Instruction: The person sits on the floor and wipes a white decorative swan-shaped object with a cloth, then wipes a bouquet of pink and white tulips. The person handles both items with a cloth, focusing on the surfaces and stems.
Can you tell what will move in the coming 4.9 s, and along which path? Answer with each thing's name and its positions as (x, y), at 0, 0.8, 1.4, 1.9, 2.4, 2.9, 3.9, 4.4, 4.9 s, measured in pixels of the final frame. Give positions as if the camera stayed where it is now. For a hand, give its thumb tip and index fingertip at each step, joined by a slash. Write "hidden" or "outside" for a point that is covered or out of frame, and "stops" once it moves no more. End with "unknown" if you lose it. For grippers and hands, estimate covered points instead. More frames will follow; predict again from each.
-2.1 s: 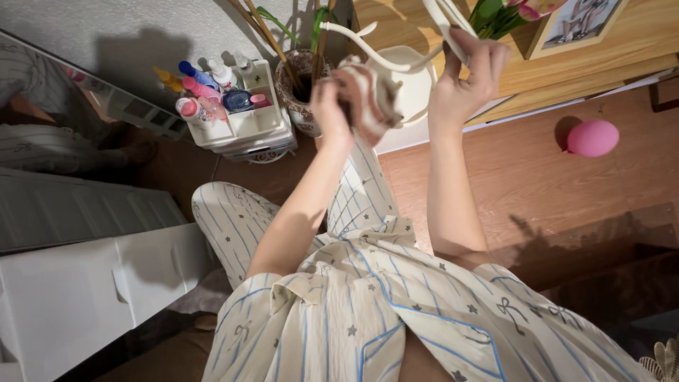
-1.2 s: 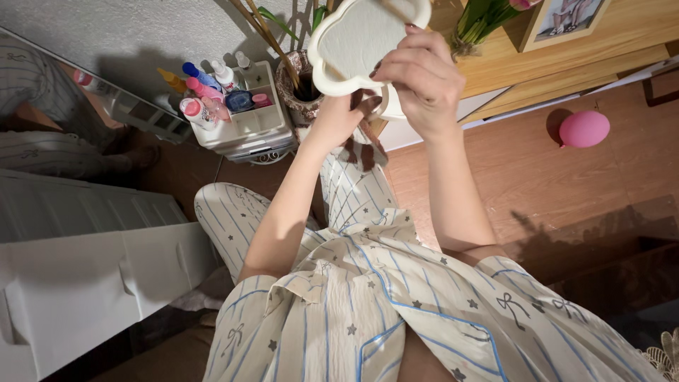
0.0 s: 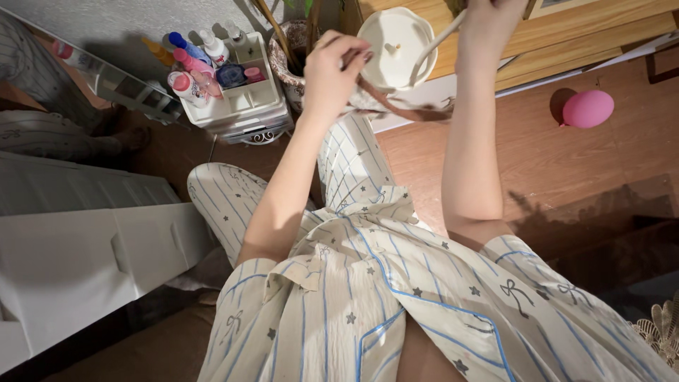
white vanity mirror with curved stem and tray base: (403, 58) (400, 52) (401, 55) (397, 56) (401, 53) (365, 34) (278, 57) (272, 64) (300, 52)
brown and white striped cloth: (387, 104) (345, 128) (343, 129) (348, 129) (353, 130) (341, 105) (324, 148) (333, 153) (338, 156)
left hand: (366, 54)/(368, 46) (375, 85)/(361, 43) (376, 89)/(363, 51) (374, 88)/(352, 49) (379, 85)/(362, 62) (335, 57)/(331, 47) (303, 108)/(251, 61) (308, 123)/(252, 78) (324, 102)/(299, 73)
right hand: outside outside/(464, 2) outside (451, 0)/outside outside outside (370, 42)/(369, 30) (376, 41)/(367, 34) (347, 40)/(347, 21)

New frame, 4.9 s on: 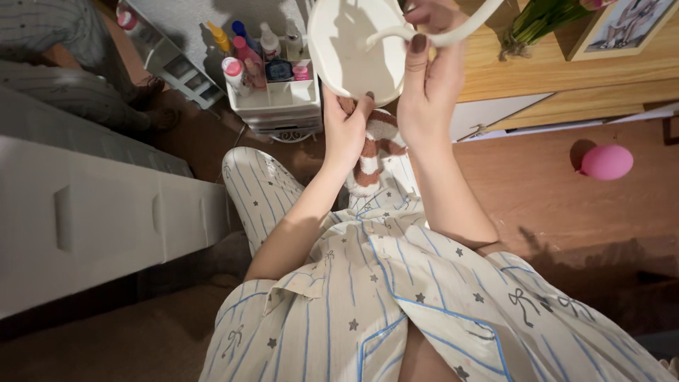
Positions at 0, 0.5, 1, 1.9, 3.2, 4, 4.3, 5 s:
white vanity mirror with curved stem and tray base: (363, 47) (412, 96) (427, 85) (357, 58) (374, 54) (405, 55) (406, 49) (412, 51)
brown and white striped cloth: (373, 151) (373, 159) (383, 156) (359, 138) outside (491, 47) outside (487, 70)
left hand: (370, 99)/(351, 69) (382, 110)/(385, 83) (407, 100)/(400, 107) (340, 88)/(339, 81) (351, 83)/(353, 75) (378, 81)/(379, 72) (378, 75)/(379, 66) (383, 77)/(385, 66)
right hand: (417, 36)/(418, 22) (439, 42)/(445, 34) (451, 27)/(450, 25) (361, 136)/(376, 116) outside (460, 71)/(479, 40) (482, 13)/outside (440, 53)/(447, 40)

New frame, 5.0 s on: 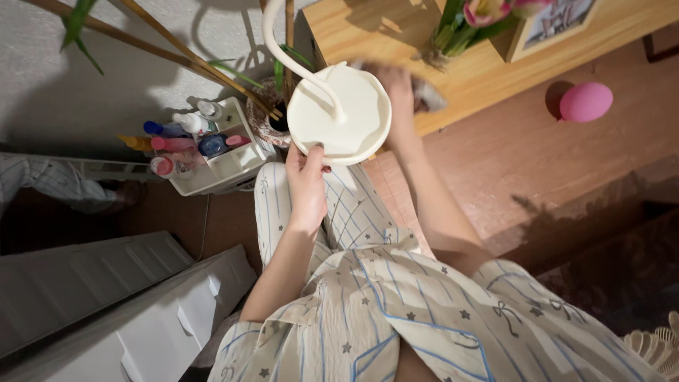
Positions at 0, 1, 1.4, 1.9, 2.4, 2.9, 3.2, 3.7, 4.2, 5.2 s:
white vanity mirror with curved stem and tray base: (338, 110) (336, 124) (337, 117) (344, 118) (344, 116) (345, 119) (341, 117) (336, 115) (346, 102) (359, 84)
brown and white striped cloth: (421, 93) (373, 184) (434, 104) (415, 104) (397, 89) (407, 45) (442, 39) (376, 176) (412, 93) (415, 112)
bouquet of pink and white tulips: (467, 22) (467, 22) (467, 22) (467, 22) (467, 22) (445, 21) (486, 23) hidden hidden hidden
left hand: (318, 146)/(317, 131) (314, 157)/(314, 142) (314, 152)/(314, 139) (322, 152)/(321, 137) (322, 150)/(320, 133) (323, 153)/(322, 139) (319, 151)/(318, 136) (314, 151)/(313, 137) (325, 129)/(328, 122) (340, 94)/(325, 85)
right hand: (371, 91)/(373, 76) (376, 151)/(364, 137) (383, 107)/(383, 88) (434, 55)/(483, 39) (407, 100)/(411, 87) (427, 44)/(446, 20) (462, 40)/(466, 25) (351, 147)/(363, 118) (418, 109)/(421, 99) (432, 66)/(405, 63)

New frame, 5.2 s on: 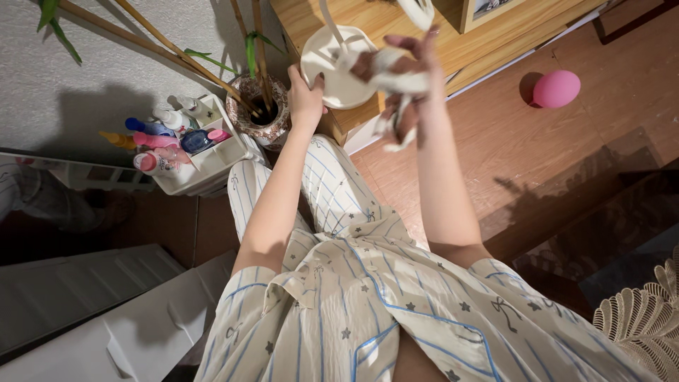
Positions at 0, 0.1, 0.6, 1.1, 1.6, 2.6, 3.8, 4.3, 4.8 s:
white vanity mirror with curved stem and tray base: (339, 64) (341, 62) (341, 67) (348, 56) (348, 50) (336, 14) (331, 38) stops
brown and white striped cloth: (395, 85) (412, 69) (386, 64) (385, 89) (372, 105) (342, 78) (381, 25) (394, 44) (366, 112)
bouquet of pink and white tulips: hidden hidden hidden hidden hidden outside outside outside (368, 57)
left hand: (321, 74)/(305, 67) (321, 73)/(305, 66) (322, 77)/(300, 58) (322, 76)/(305, 65) (319, 70)/(301, 54) (317, 65)/(311, 49) (335, 64)/(322, 60) (342, 70)/(327, 46) (359, 143)/(359, 111)
right hand: (408, 35)/(382, 35) (432, 19)/(402, 18) (390, 34)/(387, 11) (397, 38)/(382, 38) (368, 89)/(367, 73) (341, 65)/(346, 54) (378, 8)/outside (401, 35)/(411, 11) (376, 110)/(376, 85)

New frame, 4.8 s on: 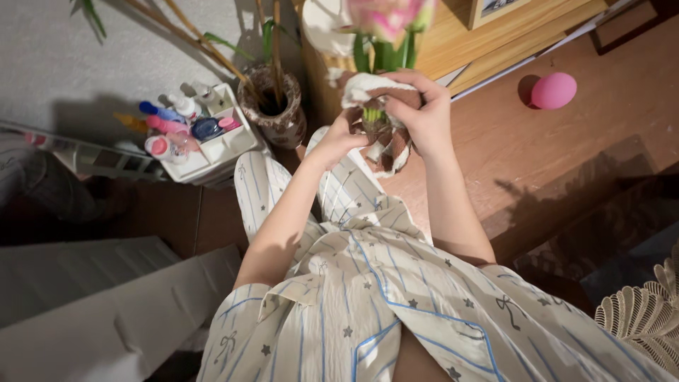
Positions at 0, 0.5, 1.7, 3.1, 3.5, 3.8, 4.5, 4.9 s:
brown and white striped cloth: (380, 104) (365, 126) (324, 159) (318, 170) (349, 190) (353, 196) (355, 195) (352, 183)
bouquet of pink and white tulips: (382, 51) (294, 76) (238, 93) (272, 81) (303, 79) (296, 82) (278, 90) (296, 81)
left hand: (370, 138)/(370, 106) (320, 143)/(300, 92) (299, 131)/(283, 105) (309, 131)/(253, 86) (317, 145)/(284, 73) (318, 131)/(258, 66) (309, 160)/(291, 96) (318, 142)/(228, 71)
right hand: (390, 103)/(391, 78) (363, 108)/(370, 65) (298, 154)/(304, 106) (303, 141)/(322, 100) (345, 129)/(332, 108) (347, 142)/(323, 125) (333, 159)/(320, 138) (325, 143)/(335, 108)

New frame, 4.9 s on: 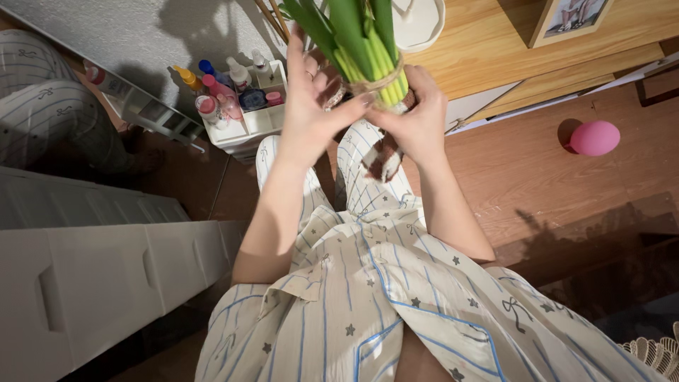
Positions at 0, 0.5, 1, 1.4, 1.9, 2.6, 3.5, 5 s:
brown and white striped cloth: (385, 154) (379, 155) (384, 169) (375, 170) (389, 108) (391, 75) (349, 66) (391, 164)
bouquet of pink and white tulips: (355, 42) (345, 45) (335, 53) (314, 59) (320, 43) (316, 48) (376, 27) (360, 58)
left hand: (366, 102)/(297, 20) (365, 85)/(304, 26) (377, 105)/(351, 44) (332, 60)/(313, 36) (381, 92)/(301, 50) (349, 100)/(292, 56) (381, 130)/(358, 76) (354, 117)/(345, 66)
right hand: (369, 109)/(384, 78) (361, 115)/(388, 69) (356, 133)/(374, 101) (342, 143)/(365, 100) (360, 106)/(393, 71) (390, 84)/(397, 47) (367, 99)/(343, 93) (365, 131)/(371, 72)

